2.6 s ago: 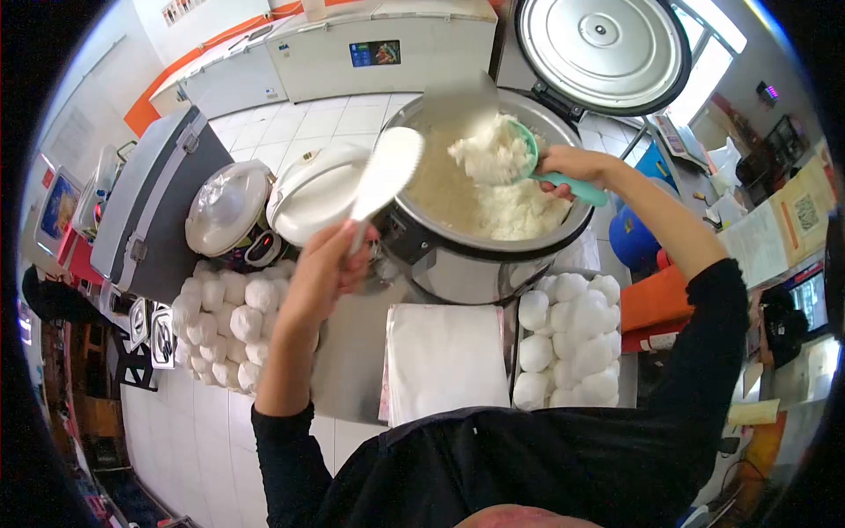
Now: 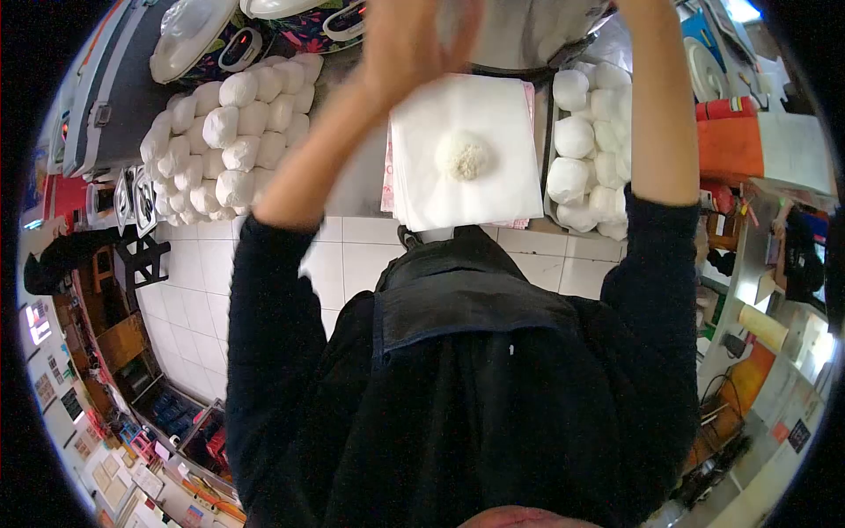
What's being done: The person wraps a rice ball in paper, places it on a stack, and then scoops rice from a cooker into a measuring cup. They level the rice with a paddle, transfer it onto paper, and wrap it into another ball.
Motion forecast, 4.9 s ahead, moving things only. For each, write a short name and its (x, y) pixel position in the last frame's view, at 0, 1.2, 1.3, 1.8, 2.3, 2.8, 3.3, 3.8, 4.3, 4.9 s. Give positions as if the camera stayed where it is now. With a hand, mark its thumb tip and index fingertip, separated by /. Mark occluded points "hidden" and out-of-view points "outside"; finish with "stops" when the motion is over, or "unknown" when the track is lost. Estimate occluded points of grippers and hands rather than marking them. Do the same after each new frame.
white wrapping paper sheet: (465, 149) (463, 147) (464, 148) (464, 155) (463, 157) (464, 154) (462, 173) (460, 162) (459, 175) (448, 171)
left hand: (478, 74)/(467, 73) (442, 205)/(440, 196) (428, 212)/(432, 204) (467, 219)/(480, 185) (471, 205)/(479, 173) (455, 189)/(475, 169) (442, 186)/(455, 163) (429, 166)/(426, 140) (428, 174)/(428, 167) (434, 163)/(422, 166)

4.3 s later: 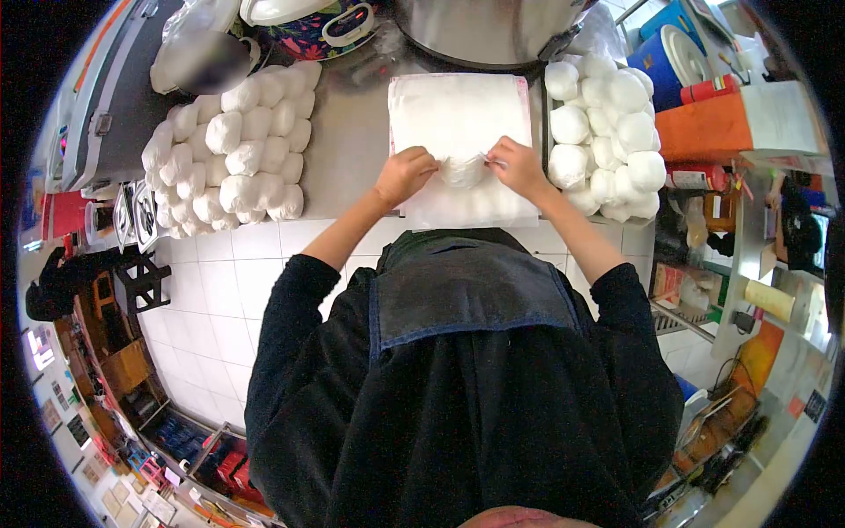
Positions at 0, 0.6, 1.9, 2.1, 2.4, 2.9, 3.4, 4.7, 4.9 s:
white wrapping paper sheet: (462, 169) (452, 164) (305, 138) (206, 185) (212, 173) stops
left hand: (433, 169)/(433, 161) (439, 156)/(427, 160) (306, 140)/(292, 141) (206, 182)/(206, 181) (218, 177)/(205, 176) outside outside outside outside
right hand: (491, 164)/(491, 156) (473, 154)/(475, 159) (304, 118)/(319, 108) (210, 165)/(228, 150) (276, 197)/(269, 190) outside unknown

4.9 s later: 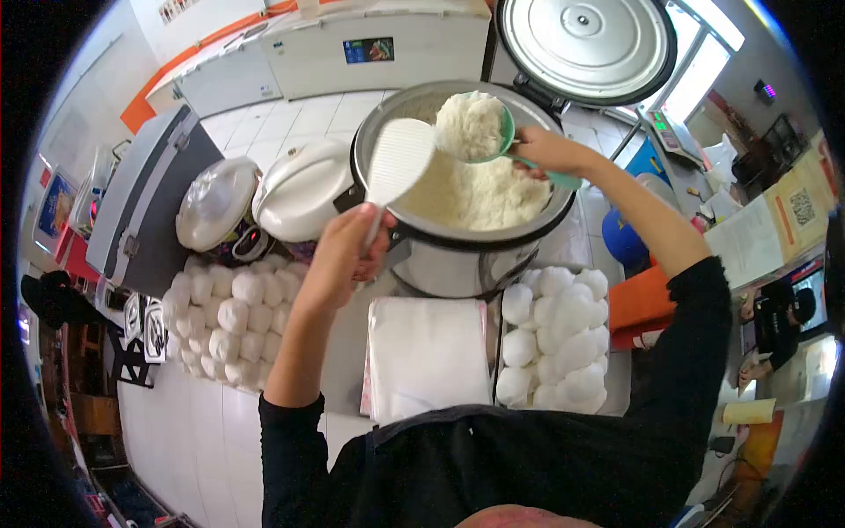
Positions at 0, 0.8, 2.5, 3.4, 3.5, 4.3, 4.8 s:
white rice paddle: (393, 169) (465, 150) hidden hidden hidden hidden hidden
white wrapping paper sheet: (429, 354) (429, 354) (429, 354) (427, 361) (425, 371) (433, 373) (430, 388)
ball of cooked rice: (470, 125) (468, 97) (432, 375) (432, 375) (428, 388) (434, 377) hidden
left hand: (368, 200)/(387, 221) (458, 157)/(461, 174) unknown

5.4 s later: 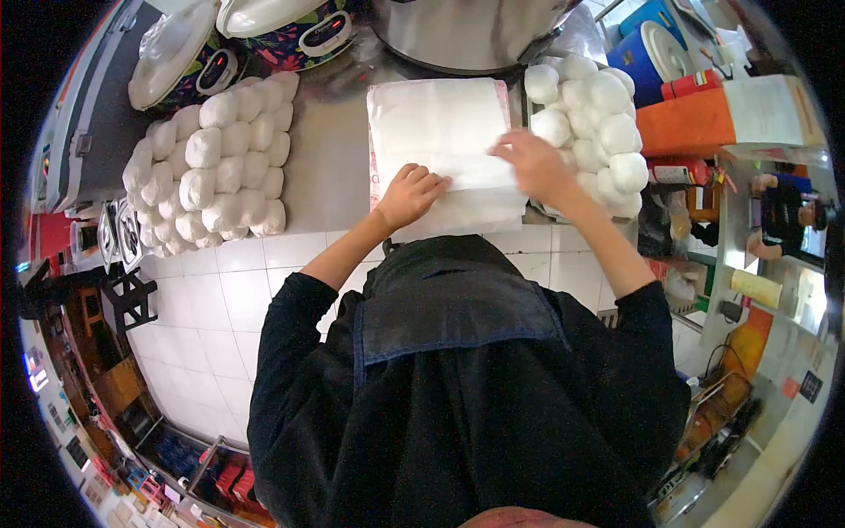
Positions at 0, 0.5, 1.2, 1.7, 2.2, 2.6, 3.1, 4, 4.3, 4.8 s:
white wrapping paper sheet: (465, 176) (452, 177) (445, 177) (449, 175) (439, 155) (422, 155) (237, 115) (186, 119) stops
left hand: (432, 190)/(447, 178) (418, 188)/(428, 176) (420, 183)/(419, 170) (420, 172)/(407, 165) (424, 175)/(421, 159) (418, 160)/(400, 141) (257, 208)/(240, 189) (236, 13)/outside outside outside
right hand: (509, 170)/(495, 159) (481, 192)/(479, 183) (474, 182)/(474, 172) (459, 170)/(462, 166) (445, 168)/(440, 154) (415, 178)/(412, 156) (230, 100)/(249, 79) outside outside outside

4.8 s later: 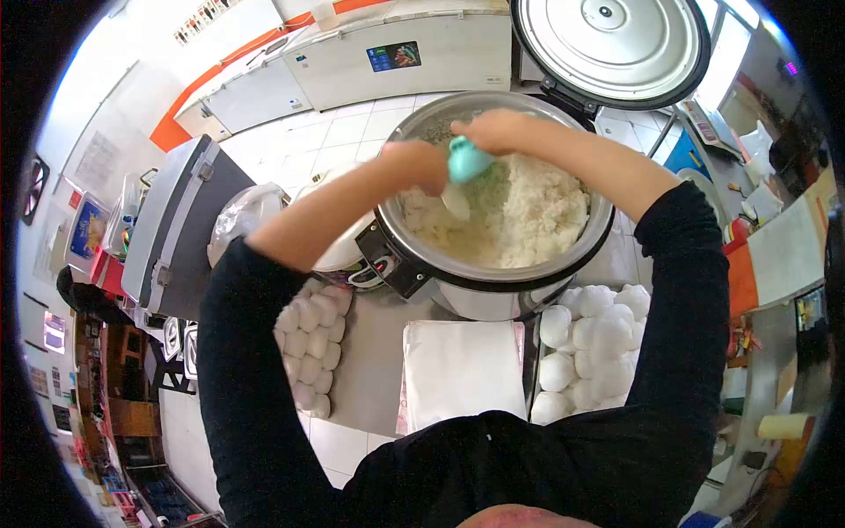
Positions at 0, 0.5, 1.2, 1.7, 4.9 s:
teal measuring scoop: (467, 158) (442, 189) (505, 166) (474, 126) hidden
white rice paddle: (452, 197) (243, 213) (347, 218) (461, 166) hidden
ball of cooked rice: hidden hidden (493, 161) (474, 105) (466, 403)
left hand: (426, 191)/(415, 189) (249, 272)/(251, 249) (328, 259)/(350, 266) (450, 193)/(460, 215) (460, 446)/(465, 438)
right hand: (476, 142)/(467, 129) (471, 175)/(473, 172) (535, 185)/(529, 185) (498, 154)/(498, 154) (470, 342)/(480, 327)

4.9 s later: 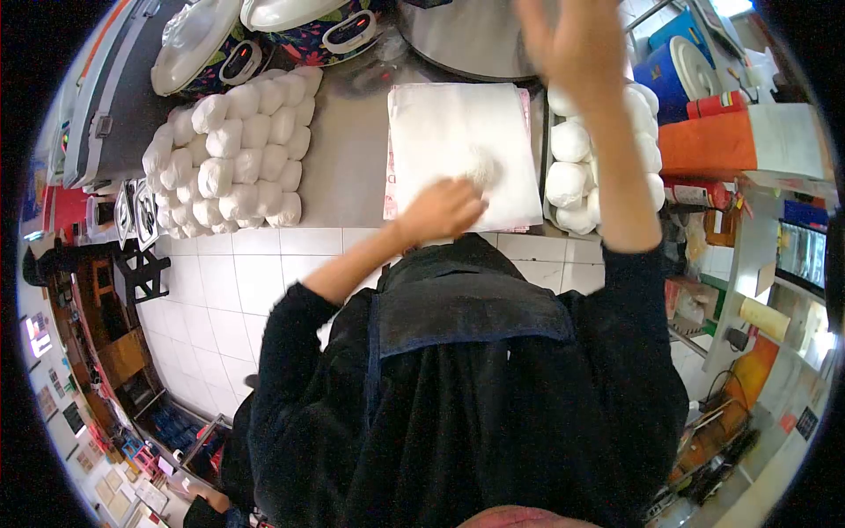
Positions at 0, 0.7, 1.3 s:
left hand: (473, 216)/(479, 201) (445, 215)/(454, 202) (479, 218)/(488, 182)
right hand: outside (497, 212)/(491, 199) (479, 120)/(484, 113)

